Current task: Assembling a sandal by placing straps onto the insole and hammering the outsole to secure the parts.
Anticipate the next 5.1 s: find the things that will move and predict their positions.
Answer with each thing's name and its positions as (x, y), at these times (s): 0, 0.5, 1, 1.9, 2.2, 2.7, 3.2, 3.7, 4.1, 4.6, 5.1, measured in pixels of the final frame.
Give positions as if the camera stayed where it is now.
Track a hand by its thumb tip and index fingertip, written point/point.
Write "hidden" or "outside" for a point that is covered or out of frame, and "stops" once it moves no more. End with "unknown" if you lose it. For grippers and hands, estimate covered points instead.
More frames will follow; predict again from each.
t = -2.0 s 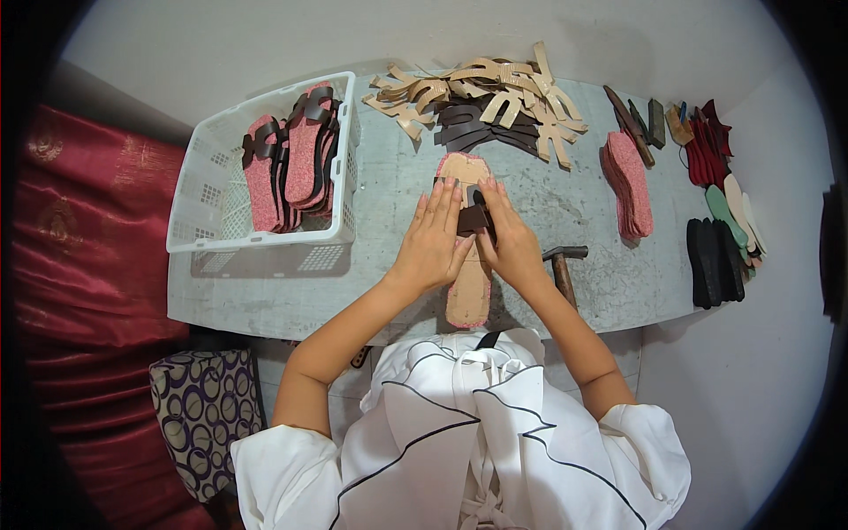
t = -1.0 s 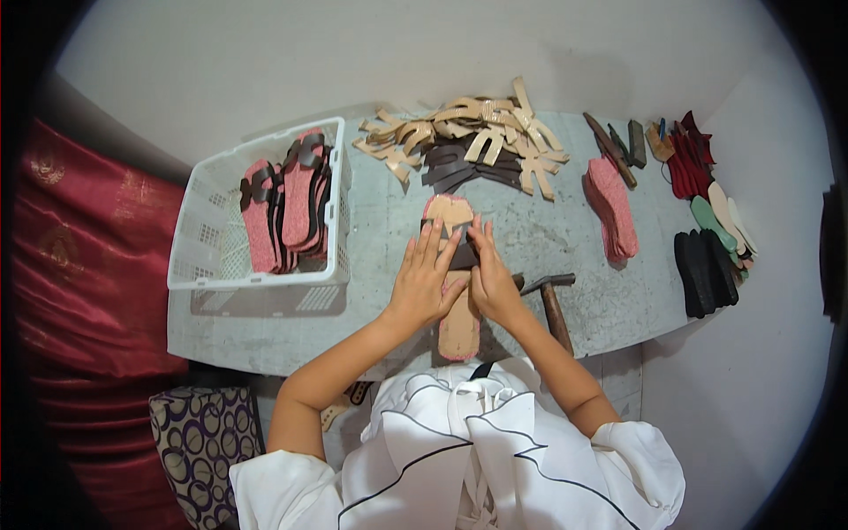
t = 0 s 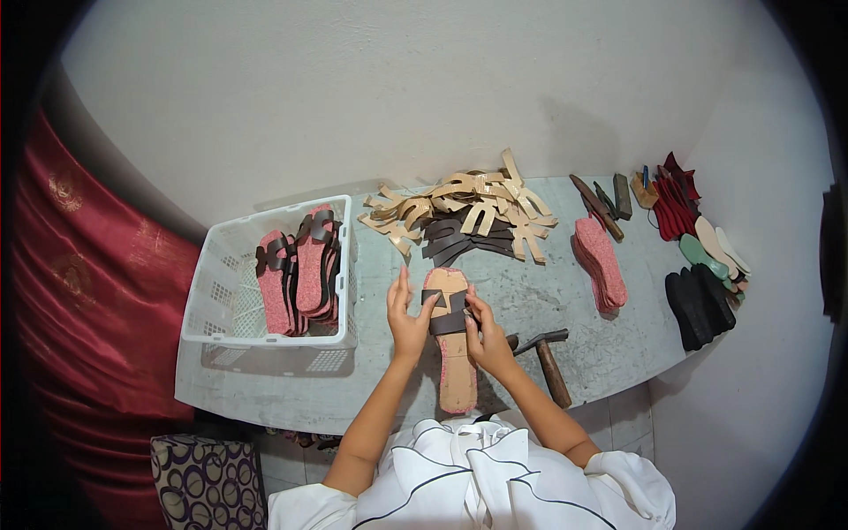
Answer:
pink sandal insole with dark brown strap: (453, 339) (447, 337) (481, 334) (554, 330) (575, 329) (601, 329) (640, 329) (661, 329) (656, 328) (645, 326) hidden
black rubber outsole: (697, 303) (697, 303) (697, 303) (697, 303) (697, 303) (697, 303) (697, 303) (697, 303) (695, 304) (727, 283) (605, 299)
left hand: (432, 294)/(412, 271) (427, 295)/(435, 289) (457, 296)/(449, 282) (543, 301)/(544, 290) (566, 300)/(548, 269) (601, 320)/(603, 295) (638, 314)/(637, 293) (659, 312)/(656, 295) (654, 311)/(651, 295) (640, 305)/(636, 290) (550, 290)/(548, 281)
right hand: (472, 321)/(470, 298) (469, 325)/(467, 300) (494, 322)/(496, 295) (569, 318)/(571, 291) (586, 318)/(589, 295) (614, 315)/(616, 293) (664, 310)/(670, 290) (701, 337)/(705, 343) (704, 334)/(705, 335) (730, 291)/(731, 282) (631, 360)/(626, 345)

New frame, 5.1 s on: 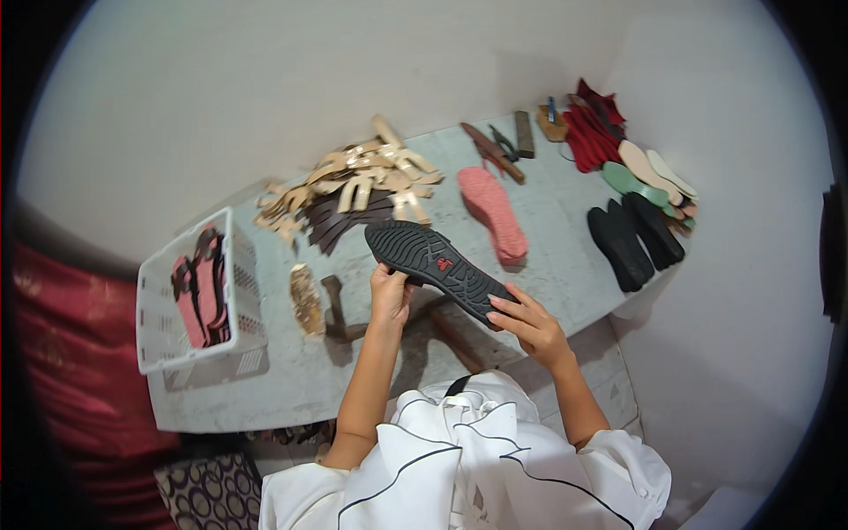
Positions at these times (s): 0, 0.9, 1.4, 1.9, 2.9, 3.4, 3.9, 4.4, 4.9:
pink sandal insole with dark brown strap: hidden hidden (322, 321) (324, 323) (304, 332) (294, 336) (305, 318) (316, 304) (317, 306)
black rubber outsole: (444, 269) (298, 315) (309, 320) (316, 321) (289, 334) (274, 342) (287, 319) (302, 305) (303, 307)
left hand: (411, 261)/(408, 251) (294, 312)/(282, 303) (309, 311)/(302, 298) (319, 311)/(318, 294) (289, 316)/(273, 283) (264, 324)/(250, 285) (291, 288)/(260, 260) (296, 270)/(279, 250) (296, 271)/(278, 250)
right hand: (514, 328)/(492, 315) (367, 358)/(360, 333) (360, 344)/(362, 309) (331, 317)/(337, 269) (316, 328)/(325, 277) (309, 333)/(317, 283) (312, 306)/(321, 261) (326, 304)/(340, 273) (359, 318)/(318, 351)

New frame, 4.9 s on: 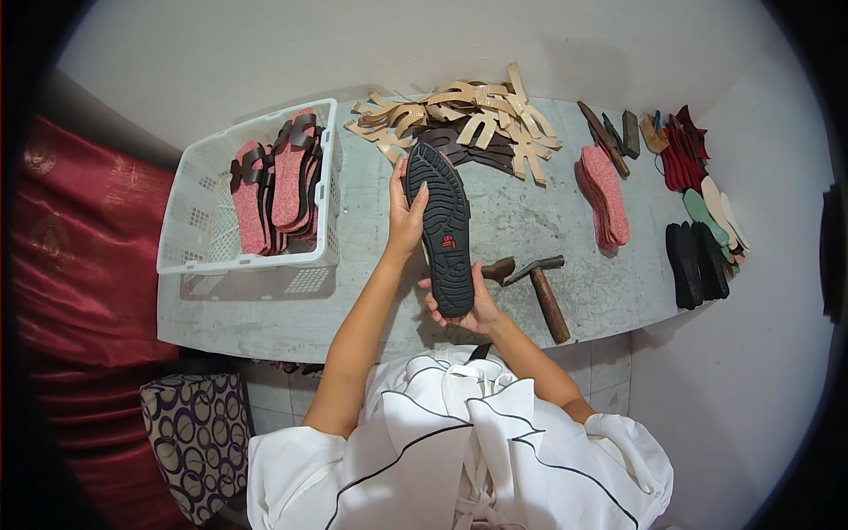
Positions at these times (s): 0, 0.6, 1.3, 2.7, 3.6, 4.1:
hammer with wooden handle: (545, 293) (545, 293) (544, 286) (465, 259) (474, 266) (464, 251)
right hand: (485, 258)/(422, 284) (499, 265)/(475, 273) (525, 278)/(543, 253) (440, 256)/(447, 232) (444, 261)/(448, 234) (444, 243)/(449, 221)

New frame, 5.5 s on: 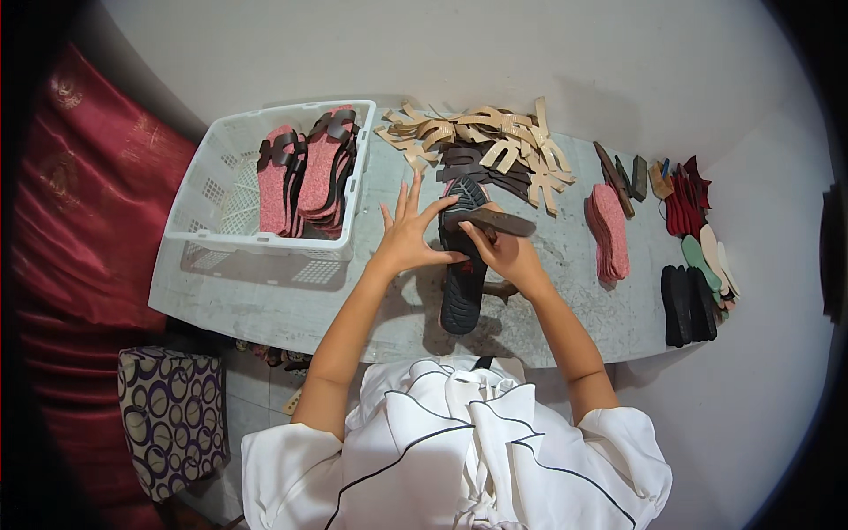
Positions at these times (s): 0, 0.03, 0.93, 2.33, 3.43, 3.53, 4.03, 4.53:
black rubber outsole: (464, 254) (463, 254) (465, 254) (471, 250) (467, 253) (465, 251) (470, 248) (466, 231)
hammer with wooden handle: (498, 233) (498, 233) (501, 211) (517, 242) (518, 237) (517, 228) (524, 245) (548, 263)
left hand: (459, 262)/(457, 199) (459, 263)/(456, 199) (461, 260)/(435, 179) (460, 263)/(465, 200) (469, 190)/(470, 187) (465, 189)/(468, 184) (473, 188)/(473, 178) (463, 172)/(463, 160)
right hand: (468, 226)/(474, 221) (469, 226)/(476, 217) (463, 196)/(474, 193) (524, 197)/(519, 215) (496, 220)/(505, 222) (497, 218)/(506, 220) (503, 231)/(512, 230) (529, 242)/(543, 225)

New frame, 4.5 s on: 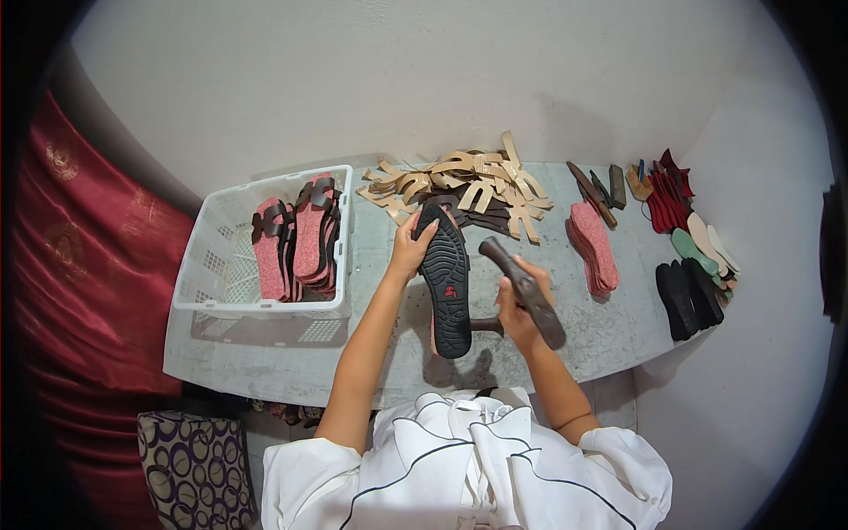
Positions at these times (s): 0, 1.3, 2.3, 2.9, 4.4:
pink sandal insole with dark brown strap: (444, 281) (437, 268) (443, 267) (444, 262) (445, 274)
black rubber outsole: (448, 278) (441, 266) (446, 264) (447, 259) (450, 271)
hammer with wooden handle: (523, 294) (515, 332) (502, 340) (500, 354) (455, 236)
left hand: (438, 223)/(437, 212) (418, 209)/(419, 201) (422, 210)/(422, 200) (426, 204)/(426, 197) (426, 214)/(429, 206)
right hand: (502, 279)/(512, 261) (496, 311)/(500, 311) (485, 331)/(495, 313) (474, 343)/(479, 321) (441, 237)/(448, 229)

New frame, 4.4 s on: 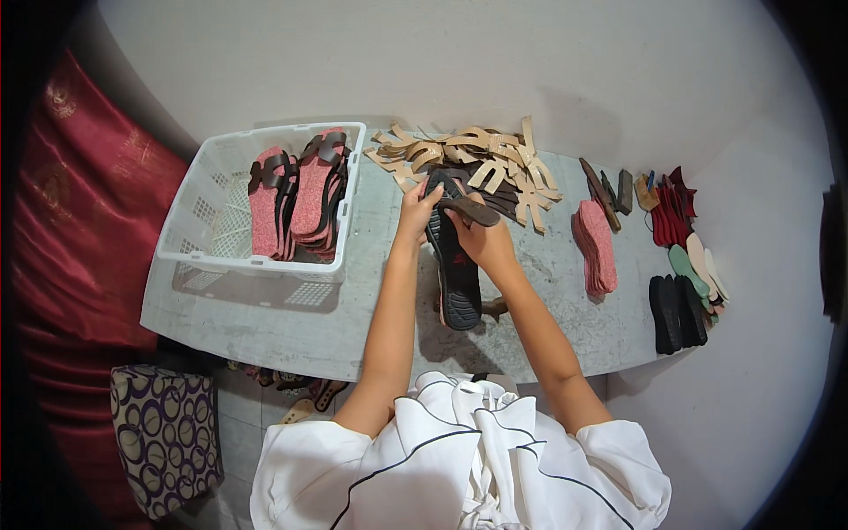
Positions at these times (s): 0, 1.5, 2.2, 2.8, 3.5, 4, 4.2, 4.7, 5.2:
pink sandal insole with dark brown strap: (450, 252) hidden hidden hidden hidden hidden hidden (262, 248) (267, 243)
black rubber outsole: (456, 249) (441, 246) (443, 249) (447, 258) (382, 279) (307, 277) (283, 264) (265, 247) (279, 242)
hammer with wooden handle: (473, 215) (556, 319) (543, 326) stops
left hand: (439, 187)/(443, 179) (422, 186)/(426, 177) (417, 190)/(423, 182) (405, 202)/(413, 194) (322, 236)/(330, 222) (265, 233)/(269, 224) (229, 227)/(238, 211) (238, 228)/(244, 200) (240, 201)/(250, 182)
right hand: (456, 213)/(464, 206) (545, 306)/(560, 290) (530, 315)/(547, 292) (492, 312)/(513, 270) (427, 345)/(426, 294) (328, 306)/(286, 251) (301, 291)/(264, 233) (275, 284)/(246, 216) (263, 274)/(265, 218)

